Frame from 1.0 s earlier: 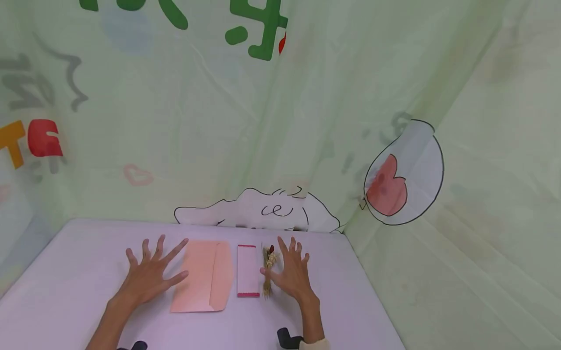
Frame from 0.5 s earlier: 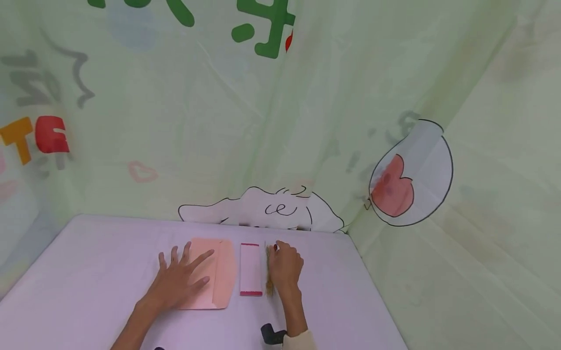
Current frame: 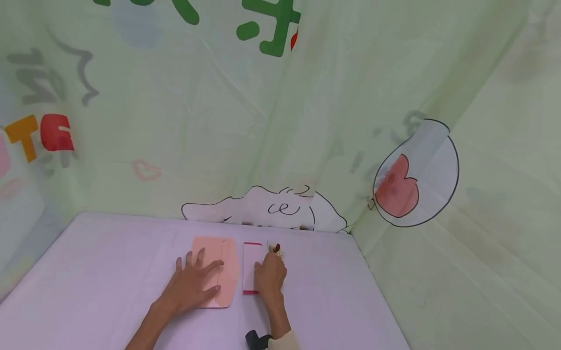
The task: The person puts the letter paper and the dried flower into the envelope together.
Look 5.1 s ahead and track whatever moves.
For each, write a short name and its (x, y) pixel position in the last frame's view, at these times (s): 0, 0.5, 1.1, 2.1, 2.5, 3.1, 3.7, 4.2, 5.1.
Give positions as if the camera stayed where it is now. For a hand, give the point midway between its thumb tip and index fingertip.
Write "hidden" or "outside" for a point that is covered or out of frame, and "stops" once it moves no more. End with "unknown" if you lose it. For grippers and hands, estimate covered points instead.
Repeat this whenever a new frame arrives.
white letter paper with red borders: (252, 268) (251, 268) (253, 260) (229, 269) (225, 270) (221, 271) hidden hidden hidden
small dried flower bouquet: (276, 253) (276, 253) (276, 253) (276, 253) (276, 253) (276, 253) (276, 253) (276, 253) (276, 267)
right hand: (273, 263) (275, 261) (277, 257) (252, 265) (246, 263) (239, 265) (234, 266) (247, 261) (289, 261)

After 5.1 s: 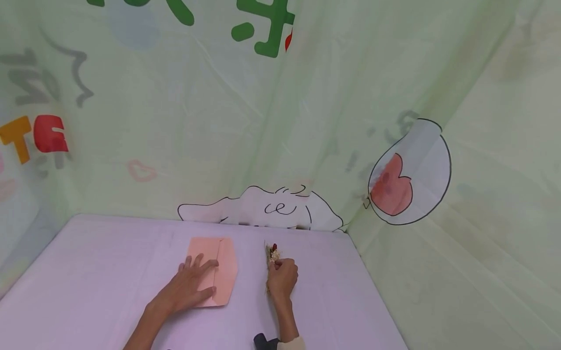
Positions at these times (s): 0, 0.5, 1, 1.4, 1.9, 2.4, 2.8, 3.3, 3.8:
small dried flower bouquet: (272, 263) (272, 264) (268, 262) (255, 261) (234, 262) (222, 265) (221, 268) (216, 268) hidden
right hand: (286, 261) (286, 262) (283, 258) (269, 255) (251, 256) (243, 260) (240, 263) (233, 263) (226, 263)

